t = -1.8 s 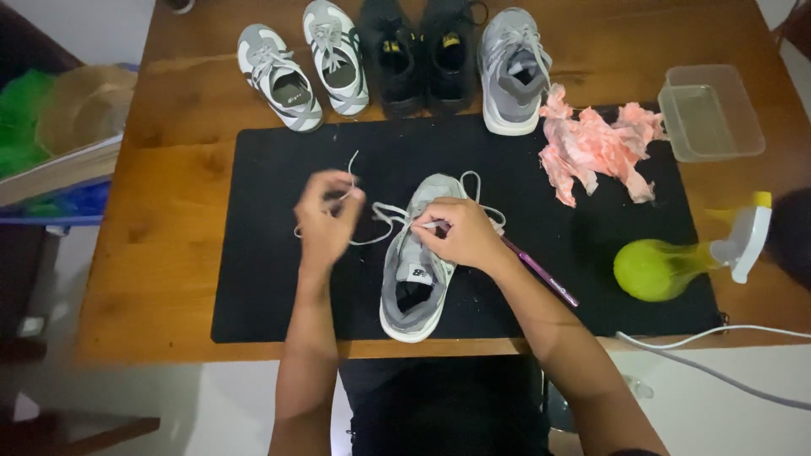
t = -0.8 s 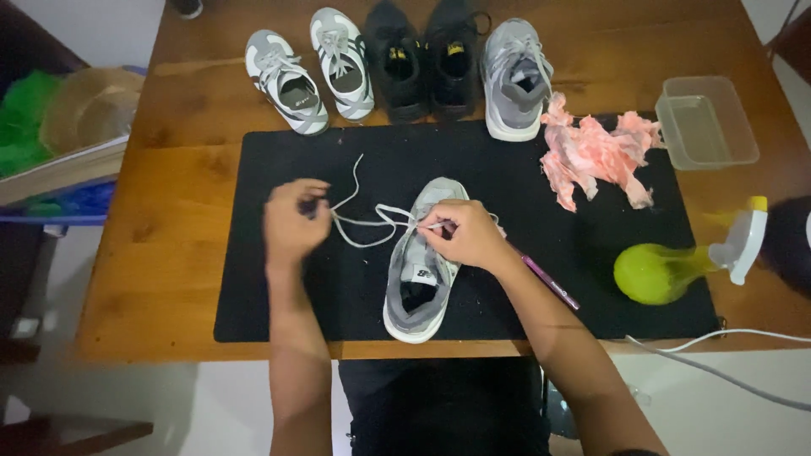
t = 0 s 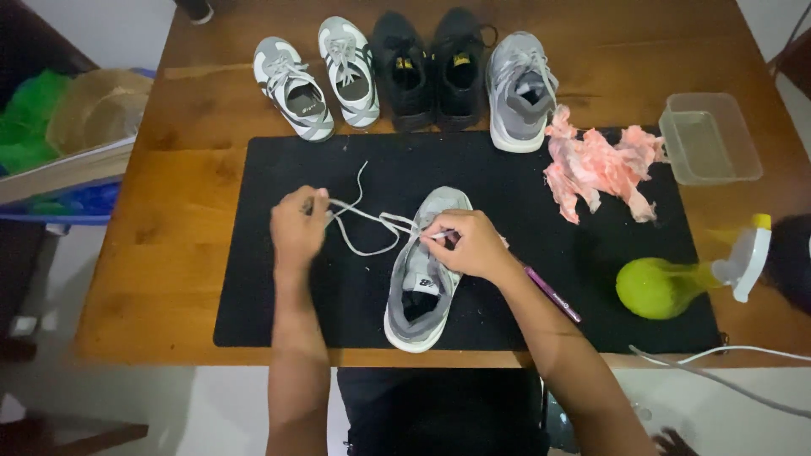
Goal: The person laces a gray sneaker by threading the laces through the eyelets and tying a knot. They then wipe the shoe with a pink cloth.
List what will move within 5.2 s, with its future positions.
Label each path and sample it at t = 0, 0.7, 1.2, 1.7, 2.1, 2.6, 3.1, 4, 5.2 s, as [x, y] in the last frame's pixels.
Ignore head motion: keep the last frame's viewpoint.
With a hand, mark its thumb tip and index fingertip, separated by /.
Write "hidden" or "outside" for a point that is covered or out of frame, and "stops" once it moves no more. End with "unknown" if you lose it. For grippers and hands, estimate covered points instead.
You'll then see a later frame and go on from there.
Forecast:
gray sneaker: [424, 270] [425, 271] [423, 272] [424, 272] [424, 271] [426, 272] [426, 270] [425, 269] [442, 255]
light gray shoelace: [380, 222] [391, 234] [396, 235] [382, 229] [406, 233] [395, 237] [383, 232] [387, 236] [428, 226]
left hand: [325, 195]/[325, 205] [387, 225]/[385, 237] [395, 236]/[386, 249] [343, 210]/[338, 213] [417, 237]/[417, 233] [369, 244]/[366, 250] [359, 196]/[346, 190] [328, 123]/[339, 102] [435, 234]/[439, 226]
right hand: [422, 240]/[426, 238] [425, 240]/[427, 239] [425, 238]/[425, 235] [428, 240]/[427, 237] [427, 241]/[429, 237] [423, 241]/[424, 237] [420, 242]/[424, 237] [438, 256]/[461, 242] [456, 232]/[454, 220]

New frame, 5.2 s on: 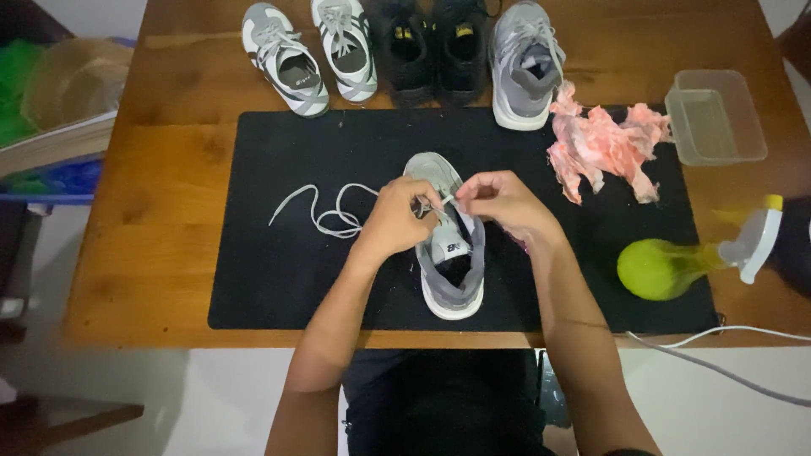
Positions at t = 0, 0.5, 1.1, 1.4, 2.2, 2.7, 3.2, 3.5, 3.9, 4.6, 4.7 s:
light gray shoelace: [431, 206] [448, 204] [450, 202] [451, 201] [451, 203] [453, 202] [448, 207] [440, 204] [460, 200] stops
left hand: [438, 214]/[442, 206] [448, 207]/[450, 212] [446, 209]/[442, 219] [448, 209]/[449, 215] [448, 211]/[444, 214] [449, 220]/[435, 176] [452, 220]/[435, 171] [440, 222]/[441, 182] [420, 197]/[435, 187] [411, 180]/[434, 188] [411, 181]/[434, 189]
right hand: [459, 212]/[457, 200] [461, 212]/[459, 202] [463, 213]/[457, 202] [459, 212]/[456, 202] [458, 204]/[455, 206] [480, 185]/[477, 184] [521, 150]/[522, 147] [453, 189]/[470, 212] [555, 142]/[562, 146] [566, 141]/[562, 156] [535, 146]/[536, 150]

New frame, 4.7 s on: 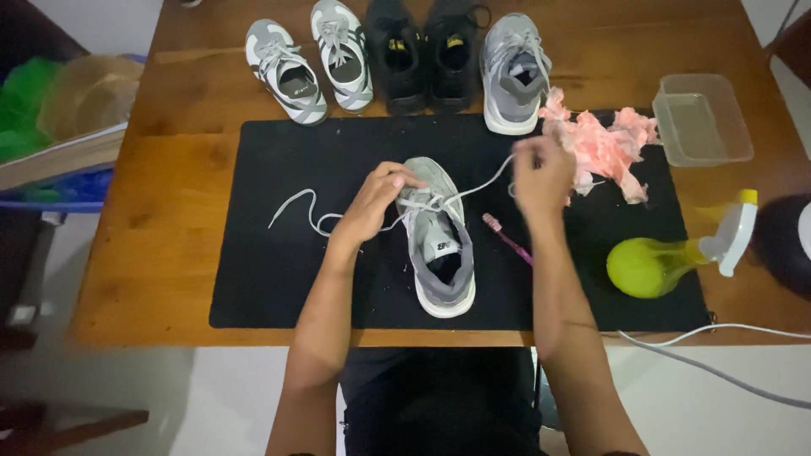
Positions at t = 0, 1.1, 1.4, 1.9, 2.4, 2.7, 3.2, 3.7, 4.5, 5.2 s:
light gray shoelace: [450, 198] [463, 204] [464, 205] [463, 201] [427, 204] [428, 208] [422, 213] [421, 212] [407, 216] [416, 214]
left hand: [399, 178]/[423, 187] [421, 216]/[423, 187] [434, 238]/[415, 197] [419, 240]/[412, 209] [416, 243]/[412, 206] [417, 244]/[412, 209] [417, 243]/[412, 212] [415, 242]/[411, 210] [372, 196]/[375, 193] [405, 227]/[412, 217]
right hand: [520, 145]/[522, 149] [562, 174]/[572, 177] [578, 175]/[582, 168] [531, 145]/[539, 128] [435, 216]/[432, 193] [439, 223]/[435, 206] [424, 216]/[424, 203] stops

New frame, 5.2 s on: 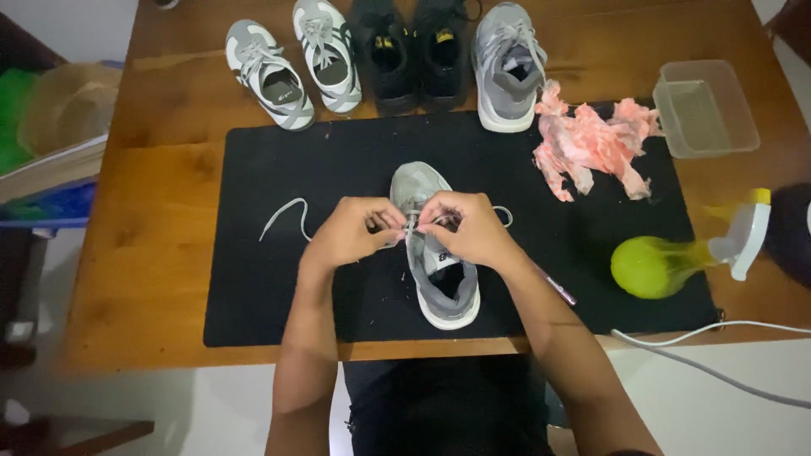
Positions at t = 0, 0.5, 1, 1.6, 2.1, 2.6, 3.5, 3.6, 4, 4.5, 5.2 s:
light gray shoelace: [411, 227] [366, 244] [373, 240] [381, 248] [368, 250] [356, 236] [417, 216] [419, 217] [423, 214] [425, 216] [428, 224]
left hand: [400, 240]/[407, 230] [304, 271]/[311, 265] [375, 261]/[372, 226] [374, 270]/[371, 278] [305, 292]/[304, 296] [297, 189]/[277, 193] [416, 195]/[408, 202] [416, 194]/[413, 198] [428, 222]/[424, 212] [424, 221]/[409, 217] [431, 227]/[419, 229]
right hand: [422, 232]/[420, 222] [424, 229]/[420, 219] [418, 231]/[417, 223] [428, 224]/[428, 219] [435, 222]/[433, 216] [435, 221]/[439, 205] [455, 239]/[450, 226] [454, 239]/[449, 226] [455, 238]/[451, 226] [456, 235]/[452, 224] [457, 232]/[452, 222]

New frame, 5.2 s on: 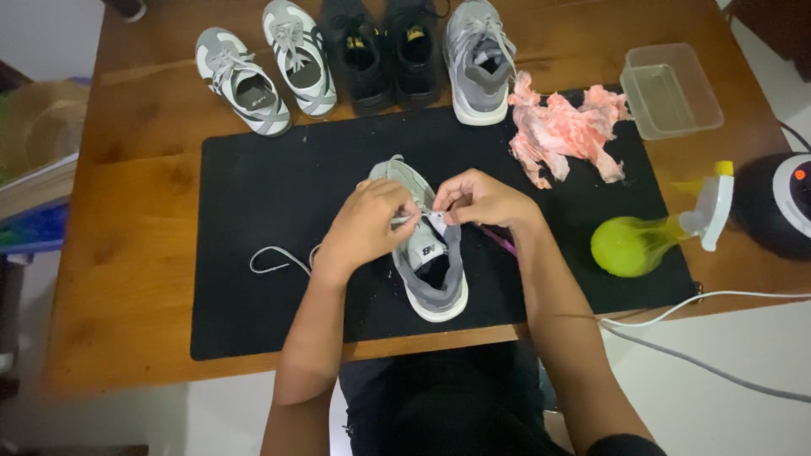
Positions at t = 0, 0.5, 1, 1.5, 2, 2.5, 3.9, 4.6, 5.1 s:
light gray shoelace: [412, 215] [417, 216] [421, 212] [426, 212] [430, 211] [434, 214] [435, 203] [436, 206] [411, 211]
left hand: [414, 218]/[403, 220] [418, 219]/[409, 221] [418, 218]/[411, 225] [419, 216]/[412, 225] [422, 216]/[414, 220] [422, 220]/[414, 222] [432, 236]/[422, 184] [434, 236]/[405, 166] [386, 156]/[397, 159]
right hand: [441, 222]/[436, 213] [441, 223]/[436, 213] [440, 222]/[436, 213] [440, 227]/[436, 215] [440, 229]/[434, 223] [441, 229]/[432, 224] [468, 166]/[466, 174] [472, 185]/[473, 185] [436, 212]/[438, 212]

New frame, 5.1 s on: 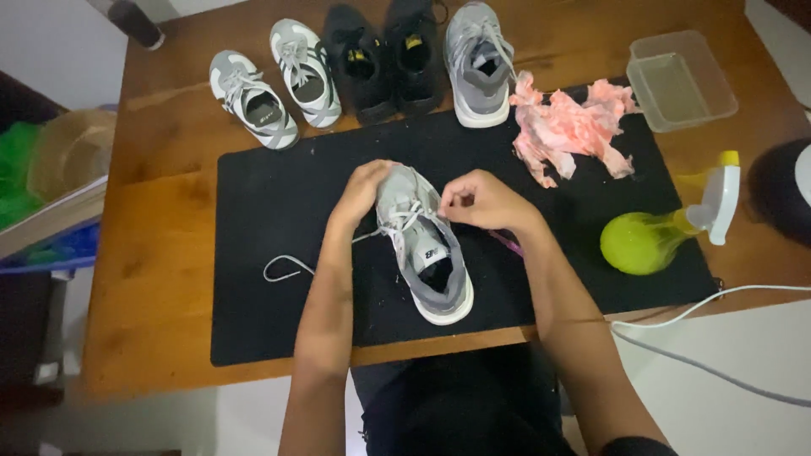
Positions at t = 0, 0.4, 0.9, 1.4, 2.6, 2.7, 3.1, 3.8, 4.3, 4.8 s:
light gray shoelace: [416, 213] [419, 208] [421, 212] [425, 215] [423, 215] [432, 212] [418, 217] [438, 213] [416, 219] [392, 234]
left hand: [391, 161]/[403, 162] [409, 158]/[412, 159] [395, 160]/[392, 146] [383, 170]/[374, 184] [371, 193]/[403, 189] [373, 190]/[404, 188] [369, 191]/[406, 188] [391, 198]/[393, 191] [421, 256]/[399, 242] [397, 251]/[398, 252]
right hand: [441, 213]/[442, 213] [449, 215]/[451, 213] [457, 214]/[456, 211] [472, 201]/[469, 194] [462, 213]/[460, 213] [490, 199]/[486, 197] [444, 222]/[433, 213] [478, 177]/[475, 166] [451, 186]/[430, 186] [420, 213]/[395, 195]

